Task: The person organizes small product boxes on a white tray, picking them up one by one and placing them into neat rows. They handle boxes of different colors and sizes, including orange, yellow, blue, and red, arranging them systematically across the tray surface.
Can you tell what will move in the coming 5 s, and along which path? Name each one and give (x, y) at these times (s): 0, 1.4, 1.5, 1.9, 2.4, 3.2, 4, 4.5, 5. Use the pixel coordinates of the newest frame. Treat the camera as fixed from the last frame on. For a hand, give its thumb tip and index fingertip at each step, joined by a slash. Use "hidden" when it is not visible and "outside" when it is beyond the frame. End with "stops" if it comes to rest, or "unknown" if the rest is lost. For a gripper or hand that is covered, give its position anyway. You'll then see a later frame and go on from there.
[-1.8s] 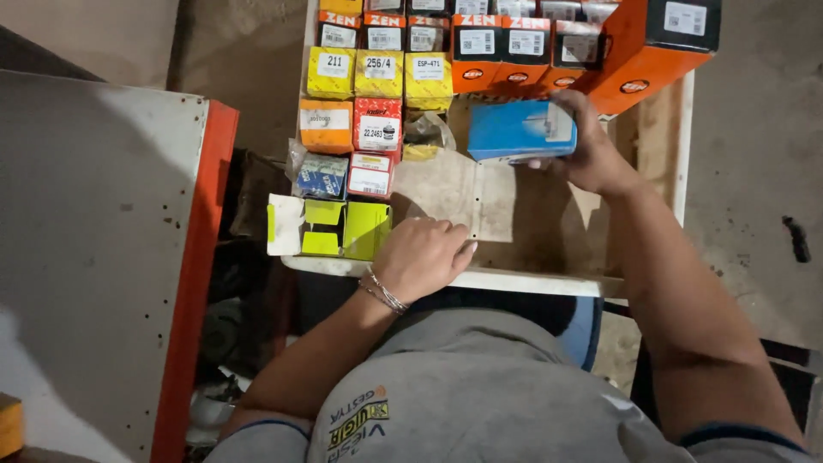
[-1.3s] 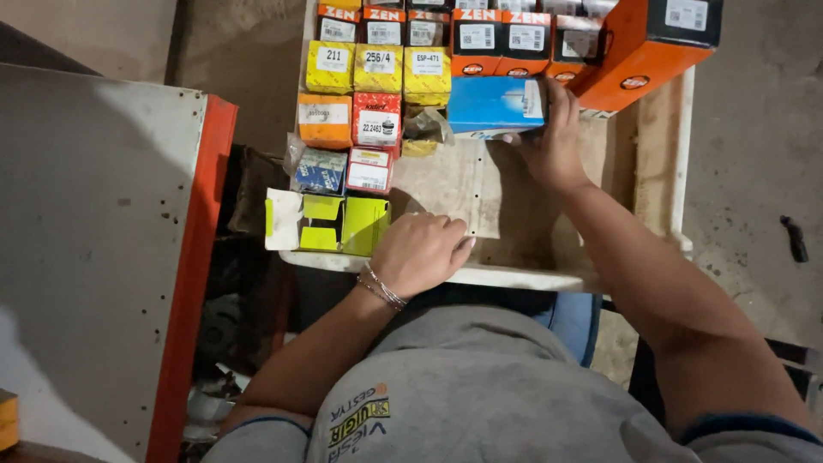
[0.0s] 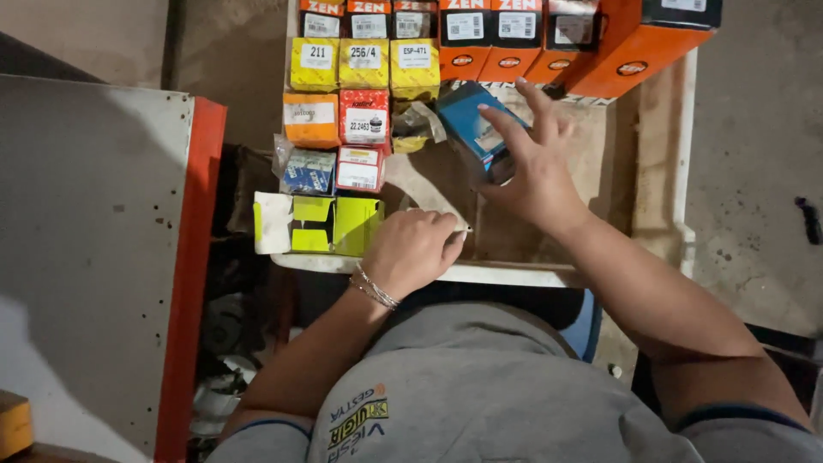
blue box labeled 2812: (481, 126) (427, 193) (417, 199) (392, 236) (407, 227) (410, 228) stops
lime green box with loose flap: (307, 224) (307, 224) (307, 224) (307, 224) (315, 217) (321, 214) (320, 213) (325, 211) (328, 207)
left hand: (463, 233)/(451, 230) (461, 262)/(449, 272) (462, 268)/(451, 274) (436, 310)/(434, 305) (327, 244)/(308, 217) (334, 238)/(315, 188) (332, 230)/(308, 180) (331, 226)/(312, 185) (329, 219)/(317, 196)
right hand: (480, 182)/(485, 107) (442, 215)/(448, 163) (432, 222)/(438, 166) (423, 261)/(402, 199) (440, 251)/(429, 199) stops

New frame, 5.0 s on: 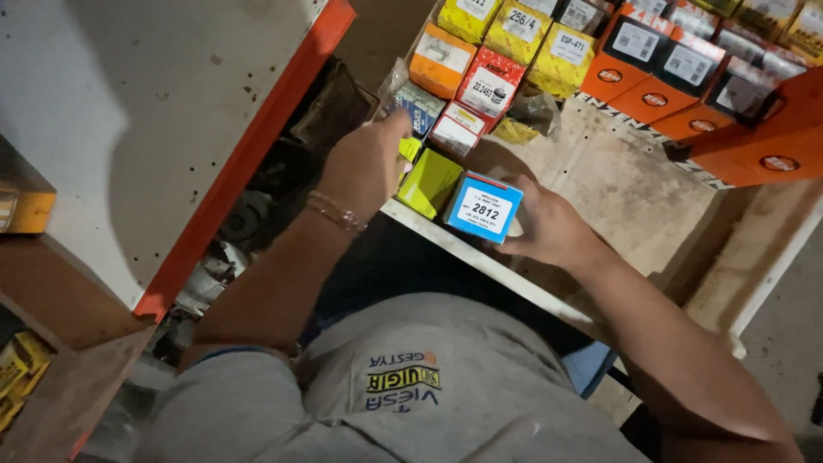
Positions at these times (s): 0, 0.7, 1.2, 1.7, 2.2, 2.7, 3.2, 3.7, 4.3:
lime green box with loose flap: (408, 150) (388, 140) (388, 137) (404, 146) (395, 149) (388, 149) stops
left hand: (405, 161)/(405, 134) (426, 201)/(425, 168) (423, 191)/(420, 174) (402, 162)/(399, 149) (407, 165)/(401, 167) (394, 168)/(385, 176) (398, 175)/(386, 184) (405, 180)/(391, 187) (408, 174)/(391, 188)
right hand: (491, 242)/(505, 191) (492, 243)/(504, 185) (501, 232)/(511, 182) (509, 217)/(519, 177) (520, 208)/(529, 180) (497, 214)/(502, 190) (510, 225)/(506, 184) (511, 209)/(499, 180) (527, 202)/(517, 167)

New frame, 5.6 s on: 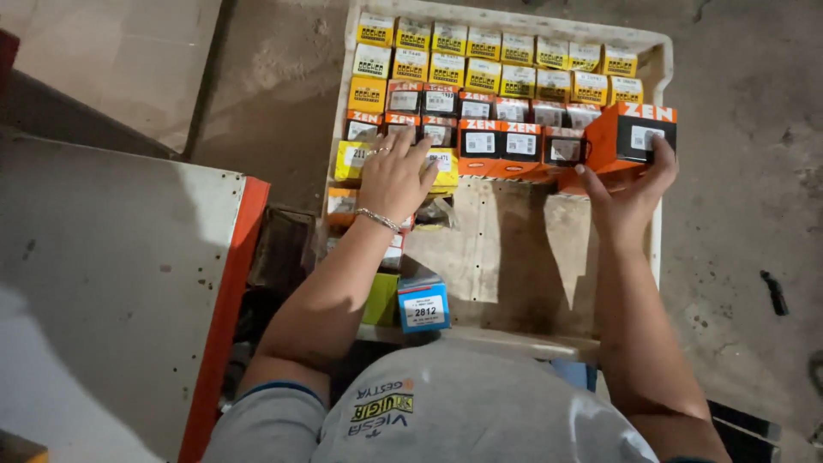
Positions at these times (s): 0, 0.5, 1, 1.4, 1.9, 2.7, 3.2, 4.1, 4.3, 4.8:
large orange and black ZEN box: (626, 144) (638, 190) (647, 246) stops
worn yellow box with plastic wrap: (436, 212) (436, 212) (436, 212) (436, 212) (436, 212) (436, 212) (431, 210) (433, 264) stops
yellow box labeled ESP-471: (442, 167) (442, 167) (442, 167) (442, 167) (442, 167) (437, 168) (433, 167) (433, 167) (433, 167) (436, 205)
left hand: (439, 163)/(430, 139) (437, 166)/(431, 144) (439, 165)/(432, 147) (438, 167)/(432, 146) (439, 171)/(434, 149) (391, 141)/(390, 103) (409, 140)/(405, 113) (373, 128)/(370, 100) (378, 130)/(373, 105) (414, 153)/(395, 129)
right hand: (584, 171)/(657, 141) (615, 212)/(686, 185) (623, 265)/(695, 244) (560, 232)/(579, 198) (497, 241)/(493, 206) (465, 190)/(448, 154) (457, 197)/(446, 172) (466, 259)/(445, 237) (438, 203)/(433, 153) (447, 216)/(436, 195)

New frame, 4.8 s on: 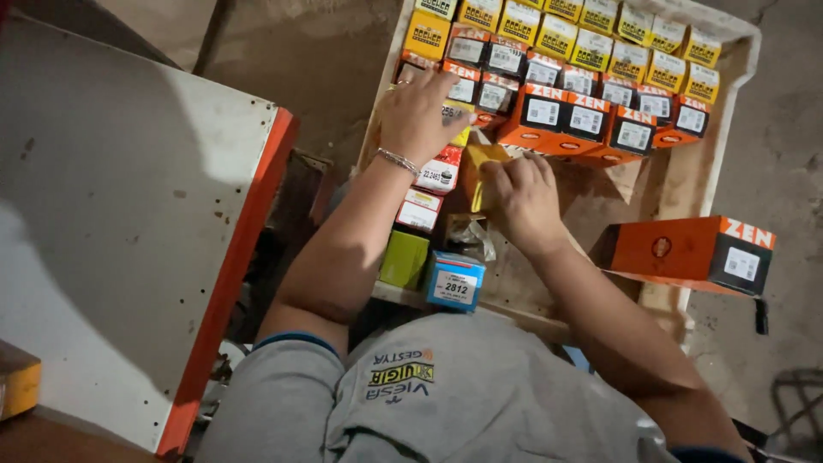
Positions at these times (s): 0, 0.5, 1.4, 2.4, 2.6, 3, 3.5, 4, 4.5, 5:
yellow box labeled ESP-471: (485, 175) (528, 259) (530, 294) stops
yellow box labeled 256/4: (457, 125) (457, 125) (445, 122) (503, 200) (528, 234) (530, 250) stops
yellow box labeled 211: (406, 109) (406, 109) (406, 109) (406, 109) (406, 109) (406, 109) (406, 109) (420, 115) (418, 125) (420, 122)
left hand: (471, 114)/(455, 84) (415, 71)/(414, 36) (408, 80)/(405, 45) (416, 79)/(416, 58) (428, 88)/(420, 63) (420, 81)/(415, 60) (385, 68)/(384, 39) (390, 63)/(387, 47) (398, 74)/(394, 67) (390, 65)/(393, 59)
right hand: (493, 189)/(488, 165) (547, 280)/(540, 253) (442, 149)/(450, 114) (522, 205)/(513, 186) (549, 251)/(531, 209) (494, 226)/(504, 174) (427, 199)/(415, 142) (426, 133)/(422, 118) (422, 143)/(405, 106) (413, 143)/(421, 122)

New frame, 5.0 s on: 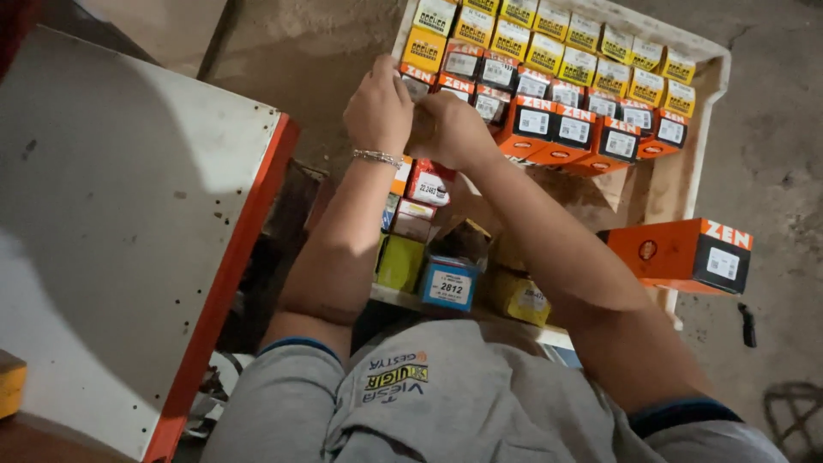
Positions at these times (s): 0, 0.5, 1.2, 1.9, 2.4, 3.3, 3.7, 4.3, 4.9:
yellow box labeled 211: (422, 129) (510, 142) (587, 302) (574, 309) stops
medium orange and black ZEN box: (615, 145) (615, 145) (615, 145) (615, 145) (605, 136) (618, 153) (615, 201) (633, 181) (633, 181)
left hand: (393, 75)/(396, 70) (417, 67)/(410, 53) (419, 78)/(423, 68) (423, 84)/(426, 72) (424, 85)/(425, 76) (429, 88)/(431, 78) stops
right hand: (414, 149)/(422, 128) (514, 172)/(540, 128) (594, 342)/(615, 299) (575, 208)/(600, 144) (566, 164)/(600, 112) (598, 185)/(616, 152) (598, 234)/(610, 201) (527, 162)/(558, 93) (552, 157)/(544, 124)

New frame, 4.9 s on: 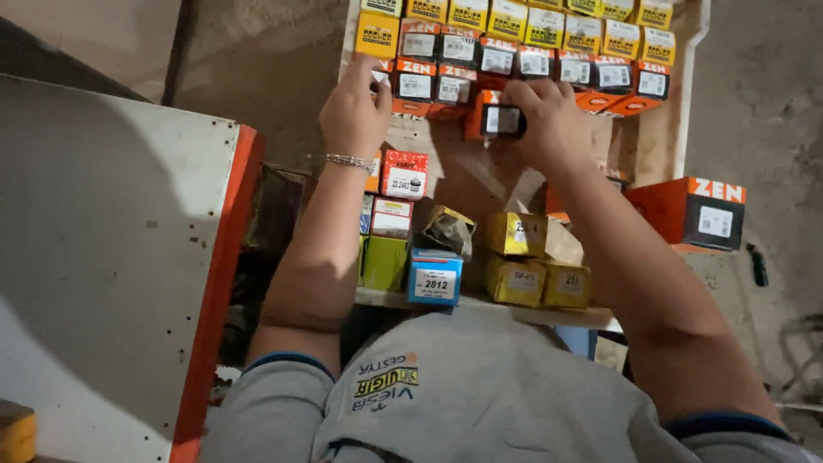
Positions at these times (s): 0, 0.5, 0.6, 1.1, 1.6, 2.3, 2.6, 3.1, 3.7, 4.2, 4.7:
pair of medium orange and black ZEN boxes: (512, 120) (490, 189) (489, 188) (494, 183) stops
small orange and black ZEN box: (379, 76) (379, 76) (379, 76) (379, 76) (379, 76) (381, 80) (382, 93) (423, 123) (442, 127) (453, 139) (454, 139)
pair of small orange and black ZEN boxes: (433, 89) (433, 89) (433, 89) (433, 89) (433, 89) (425, 89) (425, 99) (477, 123) (498, 136) (511, 134) (517, 137)
left hand: (382, 80)/(380, 66) (389, 84)/(387, 83) (389, 85)/(388, 88) (390, 84)/(389, 87) (383, 84)/(385, 78) (371, 100)/(379, 57) (375, 95)/(381, 67) (422, 139)/(431, 99) (435, 148)/(443, 104) (440, 153)/(447, 117) (441, 143)/(442, 114)
right hand: (524, 131)/(510, 97) (495, 204)/(486, 156) (485, 212)/(484, 160) (541, 104)/(541, 56) (590, 96)/(601, 33) (422, 118)/(434, 66) (429, 118)/(422, 82) (461, 150)/(471, 114) (501, 166)/(490, 119) (497, 153)/(504, 122) (547, 100)/(553, 57)

